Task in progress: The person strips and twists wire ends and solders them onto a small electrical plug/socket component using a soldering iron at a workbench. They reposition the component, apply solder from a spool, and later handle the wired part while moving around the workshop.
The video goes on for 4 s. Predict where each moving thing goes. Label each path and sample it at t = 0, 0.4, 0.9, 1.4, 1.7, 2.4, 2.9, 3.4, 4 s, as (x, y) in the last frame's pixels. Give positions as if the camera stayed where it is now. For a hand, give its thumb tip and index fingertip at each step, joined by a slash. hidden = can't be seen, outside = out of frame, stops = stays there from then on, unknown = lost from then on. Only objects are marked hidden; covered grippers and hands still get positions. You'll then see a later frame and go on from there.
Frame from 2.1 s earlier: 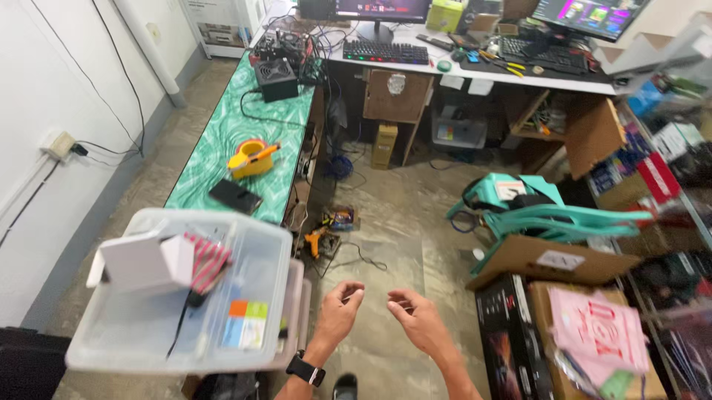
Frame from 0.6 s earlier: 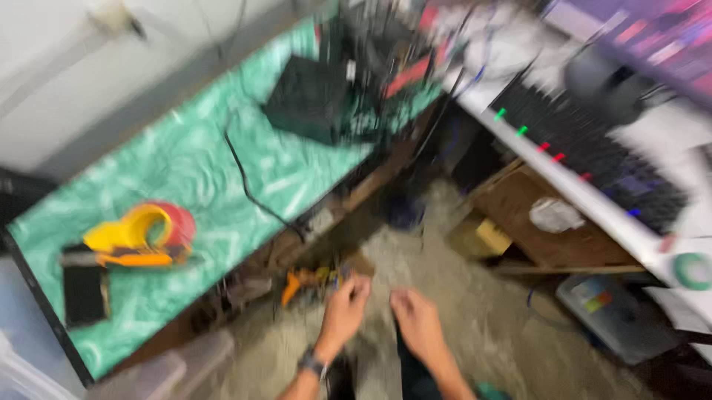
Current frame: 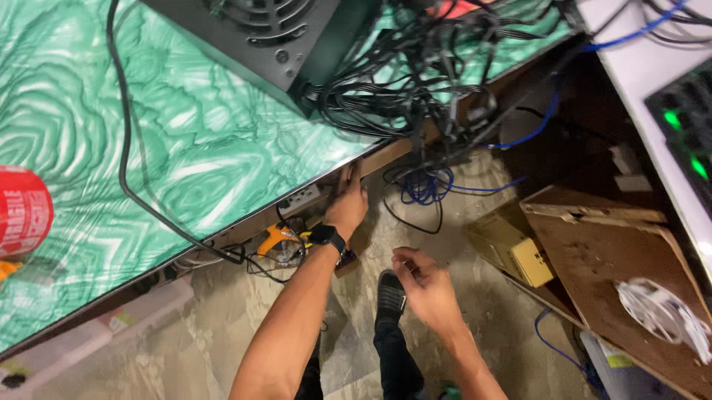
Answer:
short red-black wire with white connector: hidden hidden hidden (375, 233) (394, 238) (390, 246) (388, 244) (378, 214) (388, 255)
short red-black wire with white connector: hidden hidden hidden (376, 231) (397, 235) (406, 241) (407, 241) (474, 248) (418, 257)
left hand: (364, 187)/(358, 156) (376, 203)/(375, 189) (356, 166)/(354, 169) (377, 246)/(371, 234) (399, 239)/(395, 223) (400, 249)/(404, 238) (402, 245)/(401, 241) (387, 214)/(389, 213) (402, 251)/(405, 241)
right hand: (397, 264)/(396, 253) (390, 241)/(389, 230) (393, 256)/(389, 245) (396, 235)/(395, 226) (407, 228)/(405, 221) (414, 244)/(409, 238) (414, 243)/(413, 241) (508, 249)/(502, 247) (434, 254)/(430, 249)

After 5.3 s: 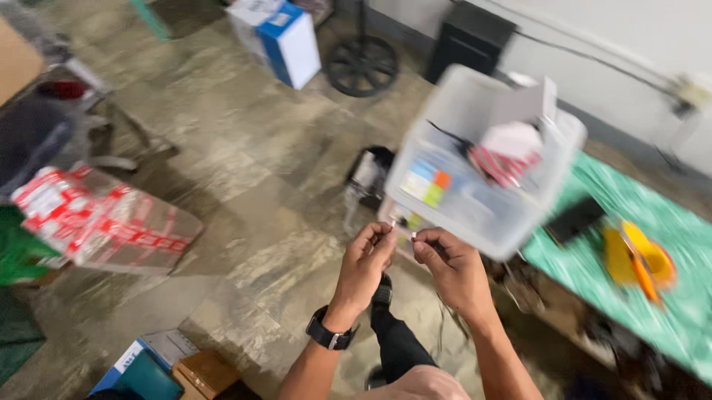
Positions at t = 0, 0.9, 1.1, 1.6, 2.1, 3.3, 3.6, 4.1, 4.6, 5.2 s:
short red-black wire with white connector: (389, 229) (440, 188) (452, 141) outside outside outside outside outside outside outside
short red-black wire with white connector: (417, 239) (468, 172) (481, 127) outside outside outside outside outside outside outside
left hand: (393, 234)/(397, 238) (457, 155)/(460, 171) (457, 121)/(463, 126) outside outside outside outside outside outside outside
right hand: (419, 246)/(416, 243) (468, 173)/(470, 171) (491, 128)/(490, 118) outside outside outside outside outside outside outside

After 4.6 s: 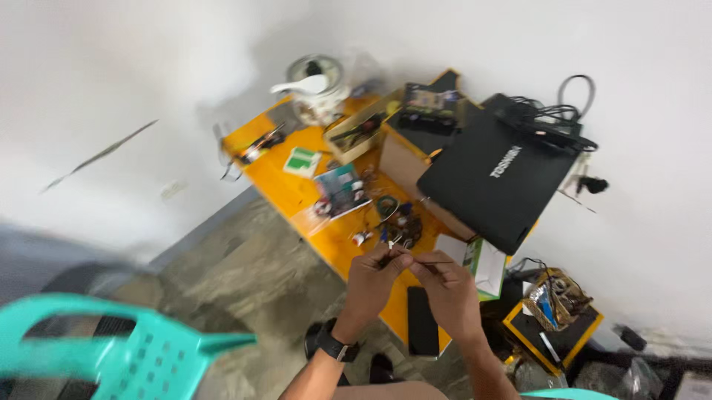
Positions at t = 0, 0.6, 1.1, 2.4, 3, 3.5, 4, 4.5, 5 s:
short red-black wire with white connector: (389, 251) (430, 146) (467, 143) (470, 116) stops
short red-black wire with white connector: (423, 262) (430, 176) (481, 164) (465, 139) (464, 149) (452, 142) (467, 146) (460, 146) (456, 133)
left hand: (408, 259)/(408, 259) (432, 165)/(442, 162) (474, 146)/(479, 140) (457, 143)/(458, 142) (456, 155)/(455, 157) (449, 162)/(448, 165) (456, 161)/(471, 153) (454, 154)/(460, 155) (452, 147)/(459, 146)
right hand: (415, 265)/(413, 265) (441, 188)/(436, 186) (478, 184)/(472, 182) (467, 171)/(461, 174) (474, 162)/(469, 164) (457, 160)/(449, 149) (469, 160)/(472, 152) (463, 162)/(459, 158) (452, 154)/(457, 146)

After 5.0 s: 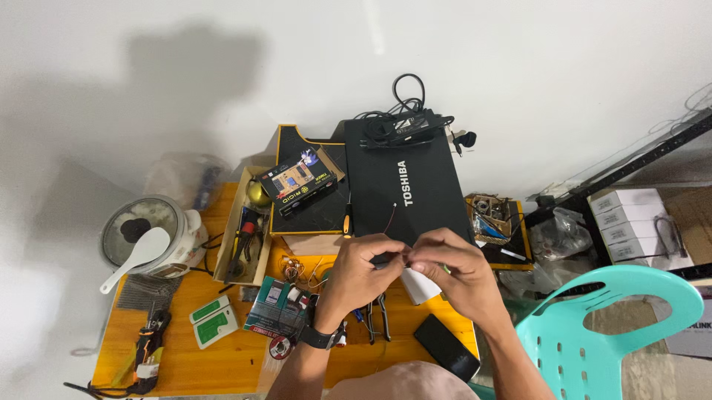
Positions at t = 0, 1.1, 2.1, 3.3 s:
short red-black wire with white connector: (390, 218) (390, 218) (390, 218) (407, 226)
short red-black wire with white connector: (407, 258) (413, 258) (412, 257) (420, 207)
left hand: (404, 257)/(408, 251) (403, 263)/(415, 252) (389, 244)/(378, 241) (406, 244)/(393, 237)
right hand: (414, 268)/(411, 257) (417, 259)/(418, 251) (423, 262)/(424, 259) (409, 236)/(403, 235)

